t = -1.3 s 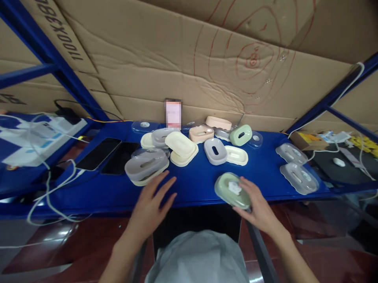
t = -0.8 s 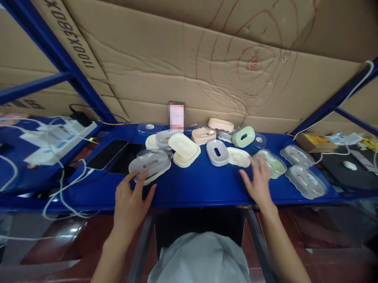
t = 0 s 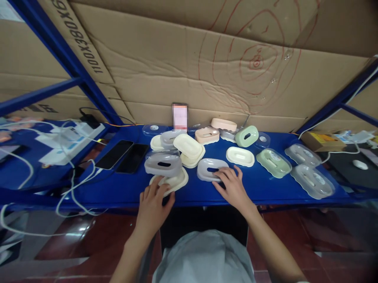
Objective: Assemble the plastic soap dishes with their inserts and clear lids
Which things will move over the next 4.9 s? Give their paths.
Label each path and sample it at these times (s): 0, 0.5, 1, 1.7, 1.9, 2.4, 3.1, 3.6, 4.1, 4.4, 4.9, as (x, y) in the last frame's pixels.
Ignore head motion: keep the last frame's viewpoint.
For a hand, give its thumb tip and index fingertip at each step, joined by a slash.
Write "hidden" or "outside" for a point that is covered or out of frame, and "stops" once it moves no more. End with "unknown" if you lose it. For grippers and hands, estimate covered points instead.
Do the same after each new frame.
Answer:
gray slotted soap dish: (213, 169) (204, 183) (201, 183) (201, 183) (200, 183) (201, 183) (200, 185) (201, 186) (207, 189) (245, 161) (245, 157)
cream soap dish tray: (171, 182) (203, 184) (201, 183) (200, 183) (200, 184) (200, 183) hidden hidden hidden hidden hidden
gray slotted soap dish: (163, 165) (161, 179) (161, 179) (161, 179) (161, 179) (161, 179) (161, 179) (161, 179) (161, 179) (160, 179) (162, 172)
clear plastic lid: (161, 158) (161, 158) (161, 158) (161, 158) (161, 158) (156, 157) (198, 179) (199, 182) (205, 185) (245, 159) (244, 154)
cream soap dish tray: (240, 156) (240, 156) (237, 156) (215, 164) (215, 164) (215, 164) (215, 164) (215, 164) (215, 164) (215, 164) (209, 167)
left hand: (170, 192)/(169, 190) (193, 196)/(195, 183) (191, 196)/(198, 184) (192, 196)/(197, 189) (192, 196)/(197, 189) (193, 196)/(197, 189) (192, 197)/(191, 179) (192, 198)/(191, 183) (184, 200)/(187, 186) (158, 192)/(157, 182) (158, 187)/(161, 178)
right hand: (215, 182)/(213, 176) (209, 197)/(203, 189) (237, 168)/(237, 158) (235, 146)/(237, 138) (232, 150)/(230, 144) (175, 157)/(168, 153) (216, 198)/(208, 190) (217, 199)/(207, 199) (220, 201)/(214, 186) (249, 173)/(252, 160) (216, 176)/(210, 169)

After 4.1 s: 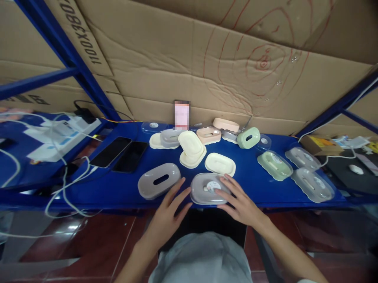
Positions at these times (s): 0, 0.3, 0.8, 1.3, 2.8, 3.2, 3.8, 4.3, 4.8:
gray slotted soap dish: (210, 190) (249, 162) (248, 157) stops
gray slotted soap dish: (159, 181) (160, 179) (162, 171) (162, 165) (160, 167) (161, 165) (153, 165) stops
clear plastic lid: (210, 187) (249, 160) (249, 155) stops
cream soap dish tray: (220, 164) (220, 164) (213, 167) (211, 172) (230, 170) (223, 177) (215, 180) (211, 180) (207, 183)
green slotted soap dish: (249, 138) (249, 138) (249, 138) (251, 131) (231, 167) (223, 176) (215, 180) (211, 179) (207, 183)
clear plastic lid: (263, 142) (263, 142) (263, 142) (263, 142) (263, 142) (263, 142) (263, 142) (262, 140) (222, 179)
left hand: (185, 201)/(188, 187) (158, 193)/(157, 182) (158, 186)/(160, 177) (163, 177)/(162, 169) (184, 178)/(191, 171) (164, 175)/(161, 164) (174, 184)/(180, 170) (205, 197)/(206, 183) (200, 195)/(196, 170)
right hand: (222, 202)/(216, 188) (251, 175)/(254, 161) (218, 177)/(212, 169) (245, 136)/(249, 135) (235, 183)/(232, 173) (230, 191)/(225, 182) (246, 165)/(243, 156) (251, 142)/(263, 137) (232, 195)/(227, 176)

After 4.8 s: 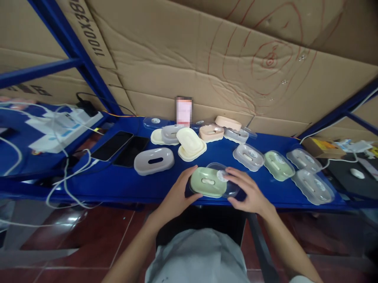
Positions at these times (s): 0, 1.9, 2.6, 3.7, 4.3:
gray slotted soap dish: (154, 161) (154, 161) (157, 159) (167, 160) (167, 160)
green slotted soap dish: (208, 182) (262, 138) (271, 141) stops
clear plastic lid: (223, 178) hidden (272, 139) stops
clear plastic lid: (249, 132) (249, 132) (233, 160) (224, 176) (198, 175)
cream soap dish tray: (190, 140) (190, 140) (190, 140) (198, 140) (227, 162)
left hand: (200, 193)/(197, 167) (199, 190)/(204, 182) (161, 171)/(158, 159) (200, 185)/(206, 172) (194, 188)/(196, 183)
right hand: (233, 195)/(228, 175) (254, 140)/(255, 129) (244, 164)/(236, 155) (205, 150)/(203, 149) (231, 175)/(228, 170)

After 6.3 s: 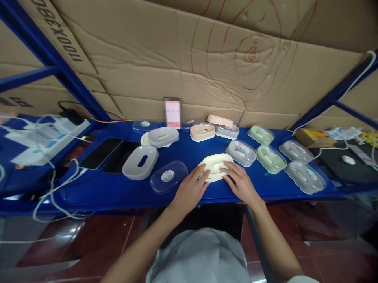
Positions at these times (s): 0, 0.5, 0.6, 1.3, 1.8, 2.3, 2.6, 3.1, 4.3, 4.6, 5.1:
gray slotted soap dish: (141, 162) (141, 162) (141, 162) (138, 160) (160, 175) (167, 178) (163, 185) (163, 176) (167, 181) stops
clear plastic lid: (168, 177) (171, 174) (171, 174) (179, 153) (179, 153) (179, 153) (179, 153) (168, 171) stops
cream soap dish tray: (211, 175) (204, 176) (204, 176) (204, 176) (172, 188) (171, 179) (165, 184) hidden hidden hidden hidden
cream soap dish tray: (217, 164) (216, 165) (213, 167) (205, 153) (206, 176) stops
left hand: (207, 182)/(210, 171) (177, 185)/(176, 171) (172, 187)/(172, 173) (149, 169)/(148, 160) (158, 196)/(165, 184) (167, 197)/(174, 189) (163, 197)/(166, 193) (172, 187)/(154, 163) (172, 189)/(159, 167) stops
right hand: (225, 177)/(219, 169) (222, 180)/(217, 173) (220, 180)/(215, 175) (217, 166)/(210, 162) (187, 188)/(177, 183) (187, 189)/(178, 185) (188, 162)/(179, 147) (177, 184)/(170, 166) (180, 190)/(173, 170) (181, 187)/(173, 171) (183, 183)/(173, 171)

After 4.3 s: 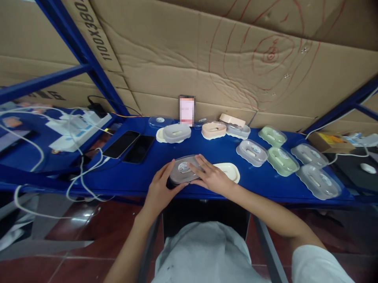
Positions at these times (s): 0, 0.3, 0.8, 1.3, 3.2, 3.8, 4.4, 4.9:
gray slotted soap dish: (185, 171) (186, 171) (186, 170) (186, 170) (284, 137) stops
clear plastic lid: (185, 167) (185, 167) (185, 166) (186, 165) (284, 135) stops
cream soap dish tray: (226, 173) (226, 173) (226, 173) (226, 173) (202, 166) (200, 172) (197, 181) (203, 172)
gray slotted soap dish: (177, 133) (177, 133) (177, 133) (177, 133) (177, 133) (177, 134) (200, 169) (204, 170)
left hand: (185, 182)/(174, 160) (184, 181)/(174, 160) (185, 180)/(174, 161) (184, 180)/(174, 160) (197, 180)/(197, 176) (194, 184)/(196, 181) (195, 185)/(198, 171) (192, 182)/(195, 174)
right hand: (191, 183)/(187, 164) (193, 181)/(187, 165) (195, 177)/(186, 165) (198, 176)/(189, 164) (282, 122)/(286, 121) (183, 142)/(178, 139) (206, 182)/(193, 176) (209, 183)/(198, 179)

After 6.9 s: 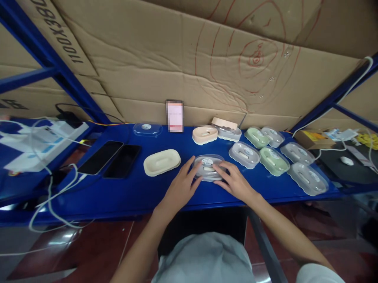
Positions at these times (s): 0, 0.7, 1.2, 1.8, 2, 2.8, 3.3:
gray slotted soap dish: (209, 169) (247, 144) (268, 136) stops
cream soap dish tray: (162, 163) (162, 162) (192, 166) (198, 172) (184, 168) (181, 167) (190, 174)
clear plastic lid: (209, 164) (247, 141) (269, 133) stops
clear plastic lid: (225, 130) (225, 130) (225, 130) (223, 132) (217, 161) (221, 159) (222, 160)
left hand: (201, 177)/(203, 162) (179, 177)/(179, 161) (187, 181)/(193, 172) (193, 183)/(197, 179) (183, 178)/(184, 176) (179, 178)/(181, 175) (184, 184)/(184, 166)
right hand: (216, 182)/(213, 166) (251, 157)/(255, 144) (246, 138)/(247, 131) (225, 135)/(225, 131) (217, 153)/(214, 152) (217, 176)/(212, 167) (222, 133)/(221, 128)

